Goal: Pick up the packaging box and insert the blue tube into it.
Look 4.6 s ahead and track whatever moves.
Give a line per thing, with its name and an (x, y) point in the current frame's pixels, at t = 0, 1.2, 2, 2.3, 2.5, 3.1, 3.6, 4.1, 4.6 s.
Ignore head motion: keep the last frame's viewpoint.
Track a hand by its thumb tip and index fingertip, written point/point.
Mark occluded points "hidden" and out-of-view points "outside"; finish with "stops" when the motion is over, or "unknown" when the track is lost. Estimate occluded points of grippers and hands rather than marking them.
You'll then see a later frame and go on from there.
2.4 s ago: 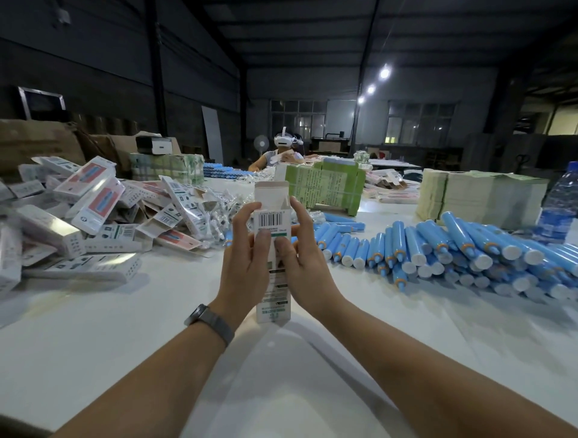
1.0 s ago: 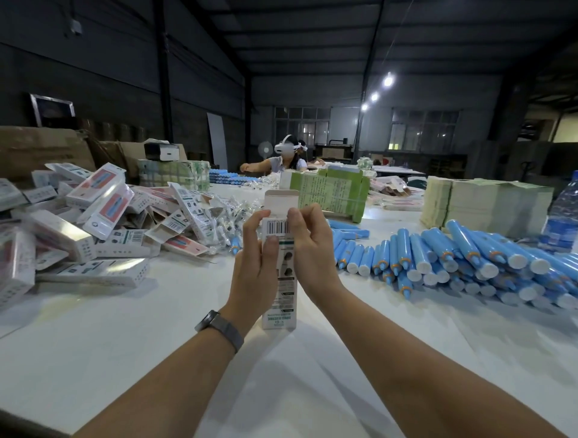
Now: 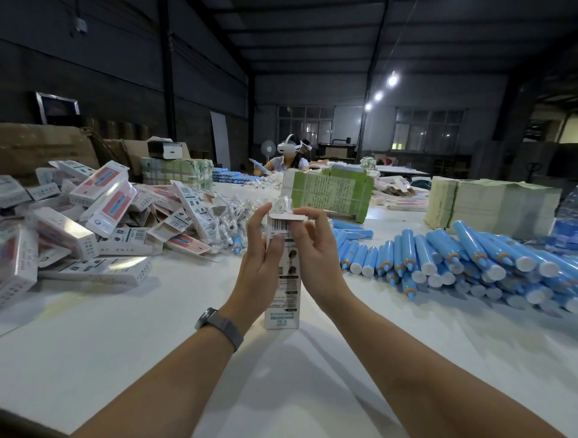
left hand: (278, 233)/(274, 204) (271, 217)/(281, 215) (270, 217)/(277, 220) (274, 222)/(276, 206) (275, 224)/(277, 204) (276, 226)/(271, 200) (275, 225)/(277, 214) stops
right hand: (292, 219)/(289, 213) (284, 216)/(279, 220) (280, 216)/(277, 217) (282, 214)/(280, 220) (283, 211)/(281, 221) (280, 201)/(283, 219) (282, 201)/(284, 219) (297, 205)/(277, 209) (297, 203)/(274, 216)

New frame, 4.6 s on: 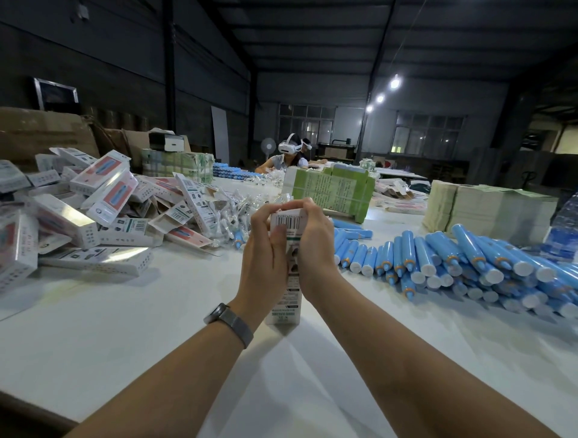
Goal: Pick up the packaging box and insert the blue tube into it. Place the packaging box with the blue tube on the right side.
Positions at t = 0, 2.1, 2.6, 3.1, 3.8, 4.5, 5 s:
white and pink toothbrush box: (288, 267) (344, 281) (567, 339) outside hidden hidden hidden
white and pink toothbrush box: (189, 237) (189, 237) (189, 237) (189, 237) (189, 237) (250, 256) (338, 239)
left hand: (278, 222)/(282, 206) (281, 223)/(295, 224) unknown
right hand: (303, 200)/(281, 211) (316, 269)/(334, 226) unknown

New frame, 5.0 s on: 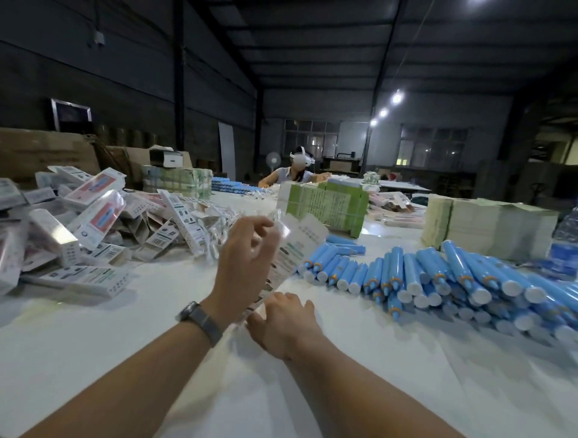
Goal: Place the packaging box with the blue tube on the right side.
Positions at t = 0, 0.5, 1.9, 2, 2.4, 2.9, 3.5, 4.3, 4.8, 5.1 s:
white and pink toothbrush box: (282, 262) (243, 258) (268, 271) (266, 271) (263, 268) (246, 266) (195, 238) (253, 263) (252, 263) (258, 265)
blue tube with orange ring: hidden hidden (286, 155) (278, 158) (271, 200) hidden hidden hidden hidden hidden
small clear-wrapped brush head: hidden hidden (217, 279) (217, 279) (217, 279) hidden hidden (250, 181) hidden hidden
left hand: (278, 231)/(271, 224) (267, 263)/(238, 245) (273, 262)/(272, 258) (271, 262)/(271, 258) (269, 262)/(265, 259) (258, 259)/(245, 256) (203, 241)/(188, 240) (260, 259)/(250, 260) (261, 258)/(253, 258) (266, 265)/(263, 260)
right hand: (251, 311)/(263, 304) (259, 313)/(263, 286) (296, 126)/(314, 90) (280, 136)/(299, 103) (264, 164)/(280, 149) (246, 217)/(249, 219) (242, 284)/(235, 275) (263, 174)/(273, 162) (264, 212)/(267, 217) (262, 211)/(259, 211)

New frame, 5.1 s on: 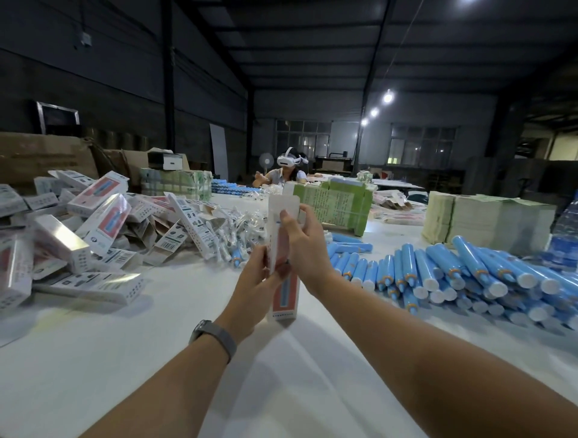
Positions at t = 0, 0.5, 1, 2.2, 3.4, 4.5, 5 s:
left hand: (286, 265)/(283, 261) (273, 234)/(273, 211) (273, 233)/(283, 219) (268, 231)/(279, 218) (270, 234)/(282, 216) (271, 232)/(280, 219) (268, 234)/(276, 220)
right hand: (282, 212)/(280, 212) (287, 216)/(289, 212) (289, 220)/(299, 214) (290, 206)/(279, 203) (283, 224)/(272, 222) (275, 227)/(276, 228) (277, 214)/(273, 221)

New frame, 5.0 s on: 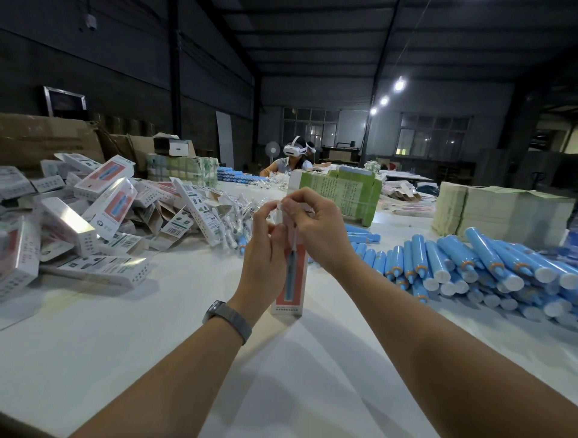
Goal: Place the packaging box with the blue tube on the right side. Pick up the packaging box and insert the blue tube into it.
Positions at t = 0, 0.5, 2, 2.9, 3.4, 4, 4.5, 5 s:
white and pink toothbrush box: (291, 264) (291, 263) (290, 264) (351, 261) (538, 313) outside hidden hidden
white and pink toothbrush box: (98, 268) (98, 268) (98, 268) (98, 268) (98, 268) (98, 268) (98, 268) (66, 270)
left hand: (276, 220)/(285, 206) (279, 220)/(290, 201) (282, 219)/(289, 210) (317, 274)/(307, 246) unknown
right hand: (286, 200)/(282, 208) (289, 202)/(285, 212) (303, 210)/(289, 205) (329, 245)/(358, 192) unknown

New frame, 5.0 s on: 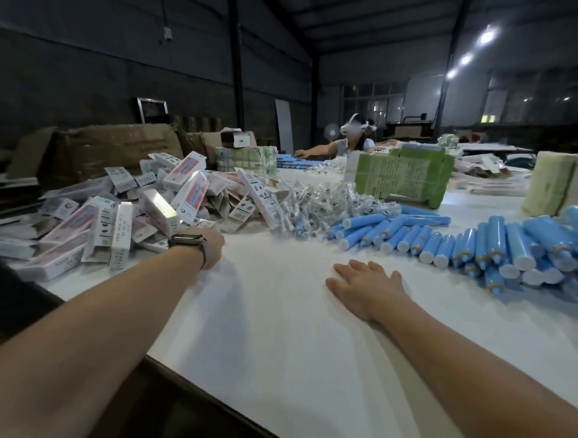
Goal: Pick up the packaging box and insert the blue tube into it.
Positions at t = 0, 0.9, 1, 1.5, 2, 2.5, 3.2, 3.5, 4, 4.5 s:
white and pink toothbrush box: (163, 244) (290, 244) (294, 243) (363, 239) (321, 221) (309, 217) (290, 218) (283, 220) (261, 212) (260, 222)
blue tube with orange ring: hidden hidden hidden hidden hidden hidden (388, 263) (365, 193) (334, 142) hidden
left hand: (210, 254)/(216, 245) (247, 215)/(255, 213) (253, 219)/(263, 216) (356, 272)/(348, 233) (339, 234)/(328, 218) (339, 234)/(333, 222) (340, 230)/(332, 221) (306, 205)/(328, 208) (322, 207)/(333, 211) (320, 206)/(321, 219)
right hand: (331, 276)/(336, 263) (333, 282)/(325, 232) (330, 274)/(324, 236) (373, 236)/(370, 243) (381, 258)/(380, 238) (386, 248)/(384, 245) (376, 259)/(388, 249) (358, 191)/(378, 175) (323, 158)/(348, 86) (311, 173)/(315, 185)

